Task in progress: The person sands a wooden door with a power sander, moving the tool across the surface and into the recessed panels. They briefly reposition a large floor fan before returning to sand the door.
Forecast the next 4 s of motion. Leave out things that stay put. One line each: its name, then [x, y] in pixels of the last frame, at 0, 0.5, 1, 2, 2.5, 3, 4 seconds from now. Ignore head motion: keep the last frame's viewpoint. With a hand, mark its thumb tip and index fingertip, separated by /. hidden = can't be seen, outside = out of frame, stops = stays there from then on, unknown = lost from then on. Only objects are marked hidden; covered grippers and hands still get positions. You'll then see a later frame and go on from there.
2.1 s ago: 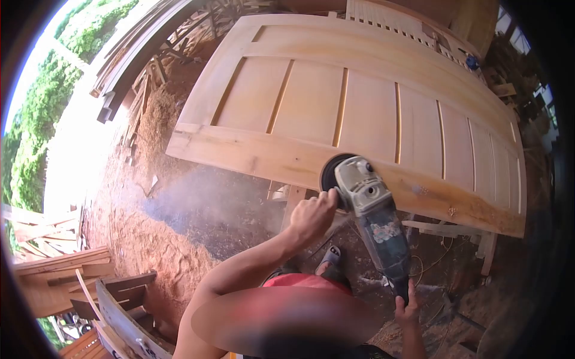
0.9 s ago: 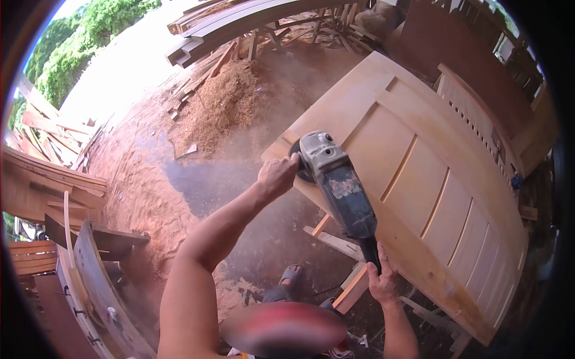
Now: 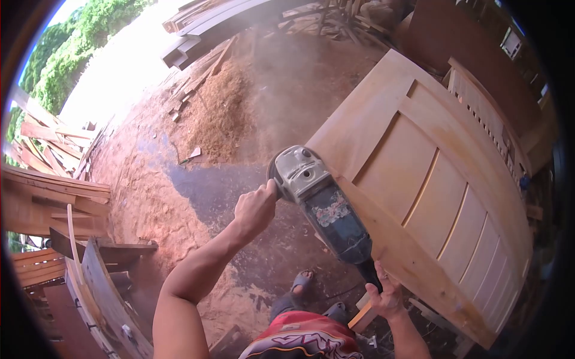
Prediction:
blue and silver disc sander: [322, 205] [379, 148] [388, 151] [351, 207] [393, 271] [331, 209] [410, 307]
left hand: [268, 196]/[267, 191] [332, 127]/[332, 122] [340, 129]/[342, 123] [301, 184]/[303, 178] [355, 242]/[355, 237] [281, 183]/[282, 178] [388, 282]/[389, 277]
right hand: [369, 282]/[377, 259] [407, 226]/[414, 207] [411, 229]/[420, 210] [373, 292]/[387, 270] [378, 343]/[394, 329] [349, 295]/[364, 275] outside/[406, 352]

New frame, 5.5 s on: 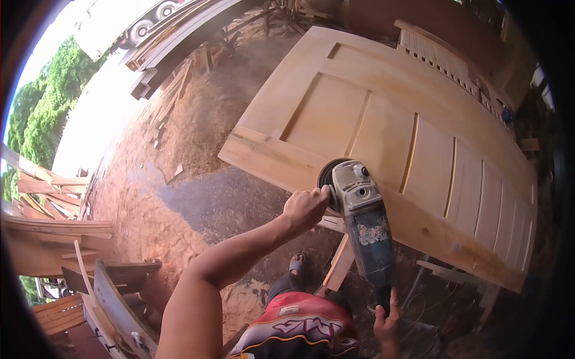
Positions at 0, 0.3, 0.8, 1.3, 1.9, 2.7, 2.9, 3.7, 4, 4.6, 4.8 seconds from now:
blue and silver disc sander: [367, 223] [414, 255] [364, 236] [271, 186] [291, 194] [413, 271] [376, 249] [288, 118] [322, 82] [328, 74] [328, 72]
left hand: [318, 202]/[318, 198] [384, 228]/[383, 223] [322, 211]/[322, 206] [232, 172]/[231, 169] [249, 178]/[249, 174] [391, 241]/[392, 235] [340, 221]/[340, 217] [252, 115]/[252, 111] [287, 78]/[287, 75] [295, 71]/[296, 68] [292, 72]/[292, 68]
right hand: [378, 307]/[391, 290] [403, 330]/[417, 317] [367, 320]/[383, 304] [297, 271]/[313, 252] [312, 281]/[328, 261] [390, 340]/[404, 330] [367, 327]/[383, 313] [317, 183]/[329, 164] [350, 130]/[358, 118] [357, 118]/[364, 105] [359, 120]/[366, 107]

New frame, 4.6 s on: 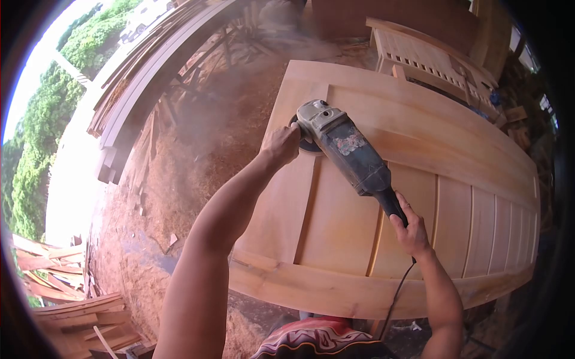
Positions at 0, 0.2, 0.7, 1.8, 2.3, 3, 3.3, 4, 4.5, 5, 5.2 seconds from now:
blue and silver disc sander: [343, 148] [344, 146] [335, 187] [311, 112] [330, 81] [322, 86] [313, 79] [279, 254] [241, 264] [384, 294] [354, 293]
left hand: [292, 142]/[292, 136] [290, 146]/[288, 140] [276, 191]/[275, 185] [264, 119]/[263, 114] [288, 82]/[289, 77] [268, 97]/[268, 93] [248, 97]/[247, 93] [212, 236]/[210, 233] [195, 248]/[192, 243] [318, 272]/[317, 264] [289, 269]/[287, 263]
right hand: [393, 216]/[398, 191] [396, 220]/[400, 195] [388, 269]/[393, 246] [366, 159]/[367, 143] [370, 119]/[372, 107] [386, 140]/[385, 121] [408, 150]/[404, 122] [320, 353]/[337, 328] outside/[317, 336] outside/[407, 354] outside/[390, 354]

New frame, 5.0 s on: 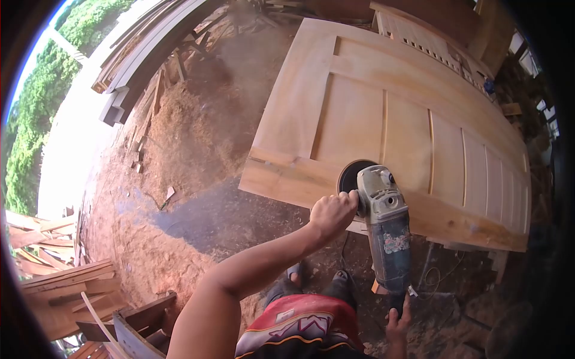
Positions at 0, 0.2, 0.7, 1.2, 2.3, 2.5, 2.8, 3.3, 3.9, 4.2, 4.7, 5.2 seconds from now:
blue and silver disc sander: [387, 231] [366, 227] [308, 158] [334, 186] [420, 258] [445, 263] [438, 255] [422, 250] [486, 265] [488, 267] [461, 267] [485, 272]
left hand: [339, 208]/[339, 202] [318, 205]/[317, 200] [258, 145]/[258, 140] [283, 166]/[283, 160] [393, 239]/[394, 235] [425, 245]/[427, 241] [412, 241]/[413, 236] [384, 241]/[384, 233] [478, 254]/[477, 252] [480, 256]/[480, 253] [442, 264]/[439, 261] [475, 267]/[475, 265]
right hand: [391, 309]/[403, 292] [377, 307]/[390, 289] [345, 244]/[356, 223] [357, 268]/[369, 249] [414, 317]/[423, 303] [432, 318]/[441, 305] [432, 309]/[445, 294] [433, 296]/[442, 284] [474, 305]/[484, 293] [474, 306]/[484, 295] [460, 305]/[468, 291] [479, 306]/[484, 296]

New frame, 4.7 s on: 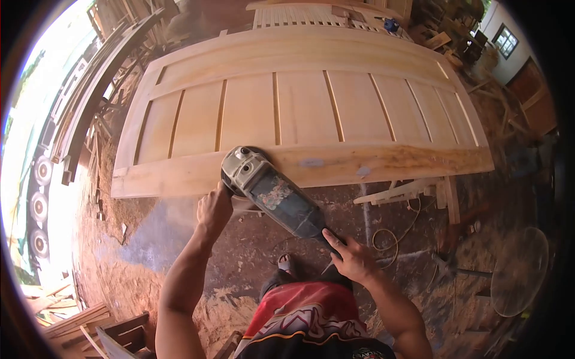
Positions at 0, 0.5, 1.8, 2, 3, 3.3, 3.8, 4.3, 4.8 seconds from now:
blue and silver disc sander: [272, 193] [386, 194] [329, 175] [382, 176] [301, 181] [220, 181] [283, 183] [413, 186] [420, 193]
left hand: [227, 194]/[224, 192] [342, 190]/[340, 188] [283, 179]/[279, 176] [336, 174]/[334, 170] [252, 183]/[251, 181] [186, 189]/[183, 187] [238, 186]/[235, 184] [381, 171]/[379, 168] [385, 178]/[384, 175]
right hand: [336, 258]/[328, 230] [419, 255]/[425, 234] [382, 236]/[387, 208] [414, 240]/[421, 217] [350, 246]/[359, 217] [274, 238]/[276, 207] [342, 245]/[344, 222] [435, 250]/[438, 237] [435, 258]/[439, 243]

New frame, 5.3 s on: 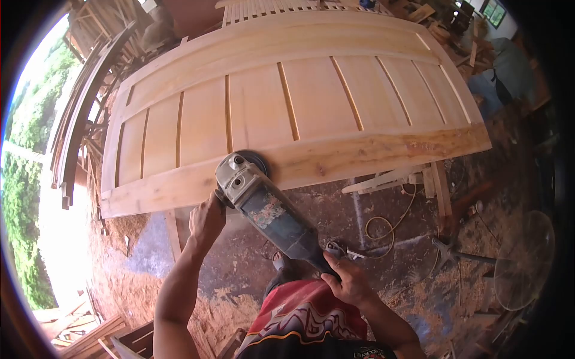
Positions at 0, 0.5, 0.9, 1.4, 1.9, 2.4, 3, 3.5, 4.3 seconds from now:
blue and silver disc sander: [265, 207] [394, 208] [333, 203] [182, 210] [263, 202] [369, 190] [276, 191] [172, 204] [357, 179]
left hand: [225, 202]/[222, 199] [349, 194]/[348, 189] [279, 196]/[277, 193] [159, 214]/[157, 212] [214, 204]/[212, 201] [321, 175]/[319, 173] [227, 191]/[226, 189] [149, 207]/[149, 205] [307, 163]/[307, 159]
right hand: [326, 277]/[328, 255] [413, 280]/[419, 264] [377, 276]/[384, 256] [237, 264]/[234, 242] [321, 271]/[327, 249] [399, 264]/[410, 245] [332, 265]/[343, 243] [218, 257]/[219, 235] [388, 259]/[395, 240]

